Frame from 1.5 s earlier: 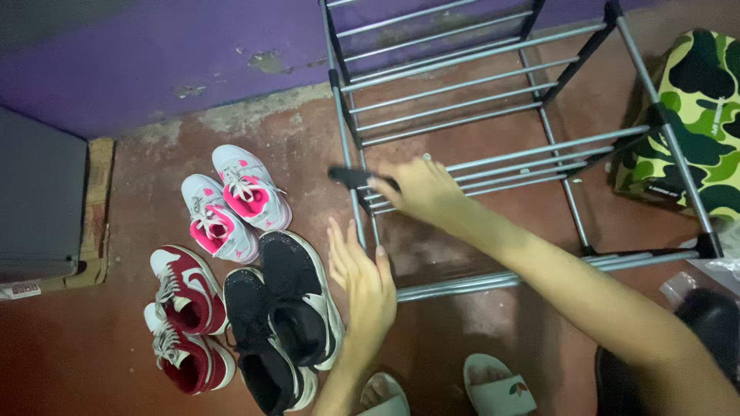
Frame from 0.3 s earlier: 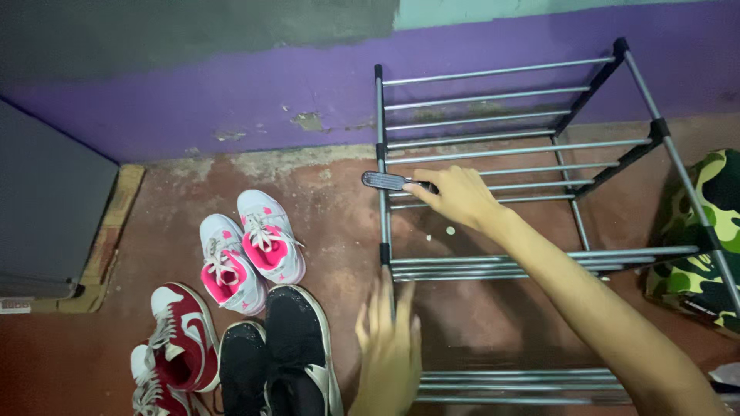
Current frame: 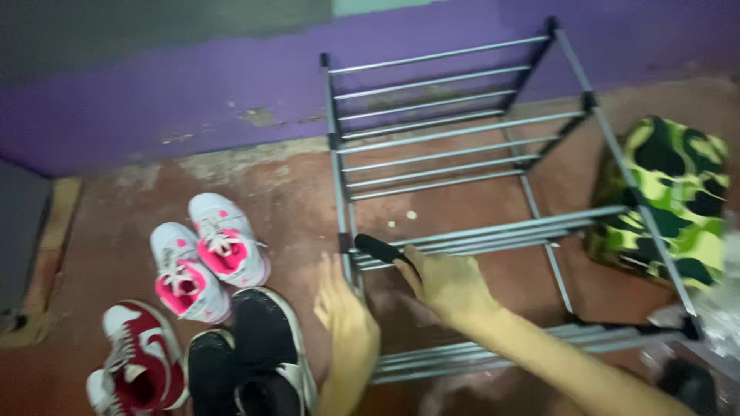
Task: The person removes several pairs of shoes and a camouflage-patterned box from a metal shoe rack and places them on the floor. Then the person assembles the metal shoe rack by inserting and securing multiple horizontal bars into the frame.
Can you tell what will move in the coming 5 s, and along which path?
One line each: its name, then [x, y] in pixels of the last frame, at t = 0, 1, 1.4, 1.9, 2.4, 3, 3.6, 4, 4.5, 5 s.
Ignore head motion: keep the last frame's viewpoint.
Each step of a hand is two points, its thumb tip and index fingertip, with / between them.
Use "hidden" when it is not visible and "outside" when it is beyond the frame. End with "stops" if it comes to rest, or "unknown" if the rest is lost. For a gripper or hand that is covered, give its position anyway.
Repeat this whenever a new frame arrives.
metal shoe rack: [486, 202] [456, 220] [454, 218] [456, 224] [459, 209] [517, 220] [440, 135] [488, 92] [460, 100] [494, 94]
small black brush: [384, 252] [550, 228] [651, 332] [667, 331] [659, 312] outside outside outside outside [687, 222]
left hand: [355, 288]/[335, 258] [352, 288]/[336, 256] [346, 283]/[334, 252] [334, 289]/[320, 261] [359, 358]/[361, 339] [239, 148]/[277, 169] outside/[224, 6] [526, 145]/[514, 14] [549, 141]/[565, 98] [556, 129]/[544, 48]
right hand: [403, 270]/[416, 253] [560, 244]/[571, 241] [659, 365]/[668, 369] [663, 359]/[678, 354] [638, 325]/[637, 320] outside outside outside outside [695, 228]/[688, 227]

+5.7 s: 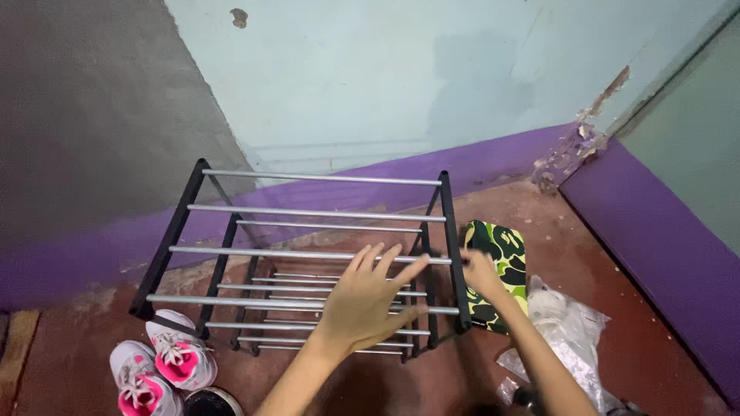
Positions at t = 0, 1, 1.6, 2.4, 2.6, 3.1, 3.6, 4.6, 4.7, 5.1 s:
metal shoe rack: [318, 272] [311, 295] [316, 295] [323, 289] [324, 280] [318, 283] [314, 274] [329, 285] [329, 279] [331, 269]
small black brush: [460, 257] [443, 311] [466, 320] [308, 318] [295, 306] [317, 268] [335, 236] [389, 228] [394, 222] [377, 226]
left hand: [426, 313]/[425, 256] [380, 326]/[354, 249] [385, 319]/[360, 249] [208, 293]/[181, 261] [212, 295]/[188, 259] [222, 293]/[191, 252] [222, 296]/[195, 250] [236, 335]/[202, 292] [249, 335]/[205, 296] [254, 345]/[242, 333]
right hand: [447, 263]/[444, 255] [457, 317]/[452, 314] [479, 324]/[481, 321] [321, 335]/[317, 319] [320, 325]/[312, 304] [353, 268]/[358, 261] [349, 257]/[350, 248] [395, 247]/[399, 231] [400, 241]/[406, 226] [381, 244]/[386, 226]

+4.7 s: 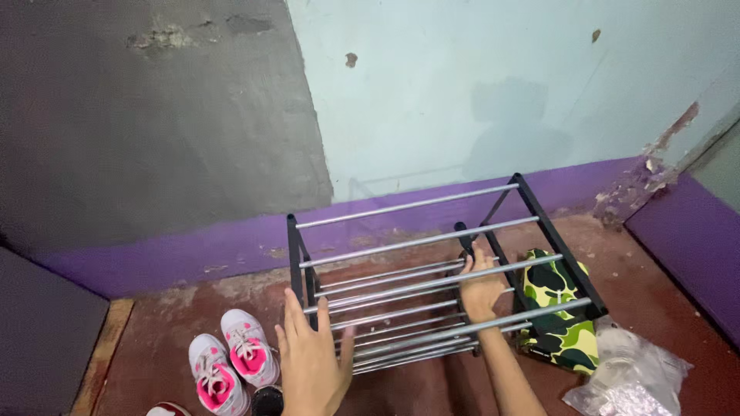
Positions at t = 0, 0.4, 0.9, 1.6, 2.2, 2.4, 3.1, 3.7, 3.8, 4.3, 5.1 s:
metal shoe rack: [422, 283] [421, 276] [435, 312] [438, 303] [437, 288] [445, 300] [447, 316] [447, 328] [447, 329] [431, 311] [400, 273]
small black brush: [465, 239] [448, 242] [462, 266] [430, 267] [386, 269] [450, 267] [407, 281] [349, 302] [344, 304] [423, 300] [414, 312]
left hand: [353, 326]/[316, 289] [353, 337]/[342, 326] [337, 365]/[345, 338] [386, 372]/[341, 316] [379, 371]/[335, 319] [369, 358]/[333, 318] [387, 392]/[332, 322] [388, 384]/[330, 313] [387, 387]/[340, 311] [365, 356]/[335, 291] [314, 339]/[246, 312]
right hand: [471, 258]/[477, 244] [451, 260]/[456, 243] [465, 285]/[468, 264] [443, 289]/[444, 273] [396, 285]/[397, 269] [460, 285]/[464, 270] [421, 297]/[425, 285] [368, 317]/[371, 306] [357, 318]/[363, 313] [433, 317]/[436, 300] [428, 339]/[428, 322]

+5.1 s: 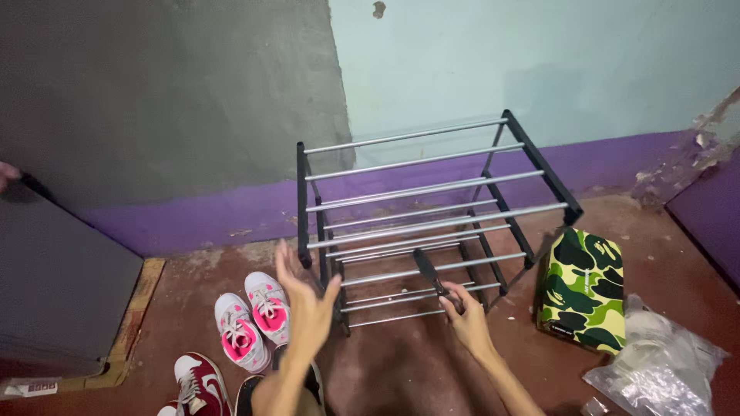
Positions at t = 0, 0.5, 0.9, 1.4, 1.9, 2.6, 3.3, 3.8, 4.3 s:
metal shoe rack: [419, 225] [423, 221] [428, 214] [428, 221] [421, 219] [430, 231] [436, 221] [422, 228] [422, 221]
small black brush: [431, 275] [449, 300] [357, 320] [443, 315] [471, 298] [381, 282] [407, 280] [415, 275] [394, 264]
left hand: [337, 281]/[278, 251] [336, 302]/[336, 297] [337, 305]/[343, 300] [337, 304]/[343, 300] [337, 304]/[340, 299] [339, 296]/[336, 290] [338, 307]/[343, 303] [406, 284]/[376, 231] [367, 283]/[363, 235]
right hand: [443, 300]/[444, 285] [451, 321]/[444, 327] [378, 343]/[374, 348] [438, 319]/[433, 319] [475, 309]/[472, 309] [387, 290]/[389, 293] [414, 296]/[417, 303] [424, 290]/[422, 294] [399, 269]/[401, 275]

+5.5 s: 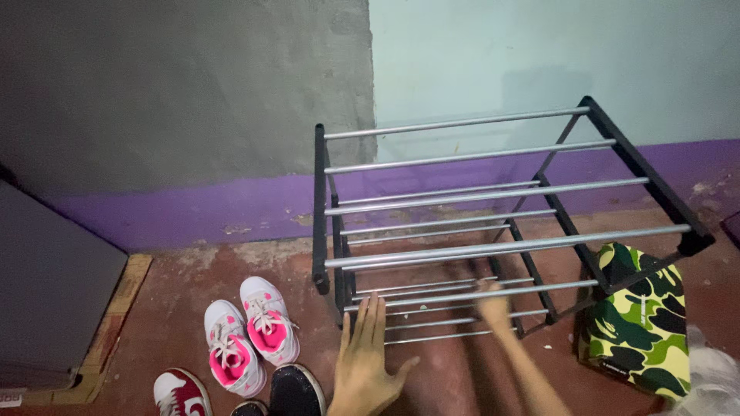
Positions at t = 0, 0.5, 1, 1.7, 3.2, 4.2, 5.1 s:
small black brush: [476, 270] [363, 265] [368, 289] [368, 264] [355, 241] [425, 234] [544, 243]
left hand: [416, 360]/[378, 298] [408, 356]/[376, 298] [398, 355]/[376, 297] [368, 349]/[366, 307] [341, 319]/[342, 310] [430, 307]/[417, 275] [406, 302]/[422, 280]
right hand: [477, 275]/[483, 285] [370, 265]/[378, 273] [395, 290]/[401, 288] [375, 259]/[382, 258] [368, 246]/[381, 244] [436, 242]/[442, 250] [552, 256]/[547, 275]

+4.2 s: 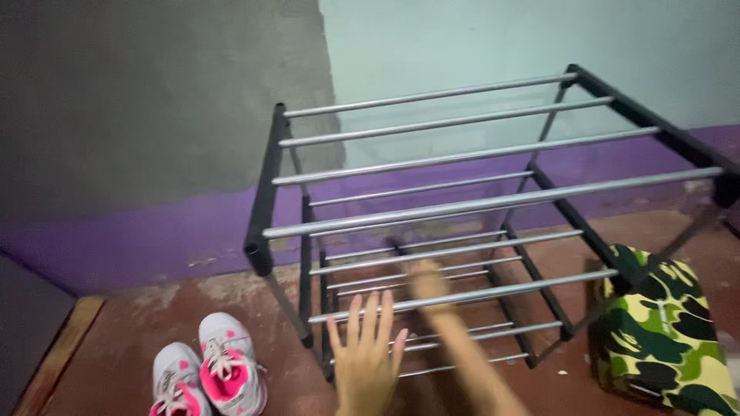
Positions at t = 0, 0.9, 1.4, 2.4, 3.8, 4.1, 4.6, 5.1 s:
metal shoe rack: [451, 231] [442, 235] [440, 238] [442, 226] [435, 235] [438, 233] [434, 239] [432, 243]
small black brush: [400, 252] [528, 250] [524, 256] [535, 268] [570, 333] [554, 335] [479, 366] [387, 400]
left hand: [404, 331]/[385, 293] [375, 327]/[391, 298] [377, 323]/[392, 300] [372, 325]/[392, 298] [372, 327]/[391, 298] [375, 323]/[394, 296] [392, 374]/[388, 340] [346, 376]/[344, 365]
right hand: [413, 259]/[421, 268] [538, 264]/[536, 285] [529, 272]/[528, 292] [536, 283]/[541, 302] [574, 363]/[568, 377] [552, 365]/[532, 379] [496, 398]/[491, 403] [433, 412]/outside

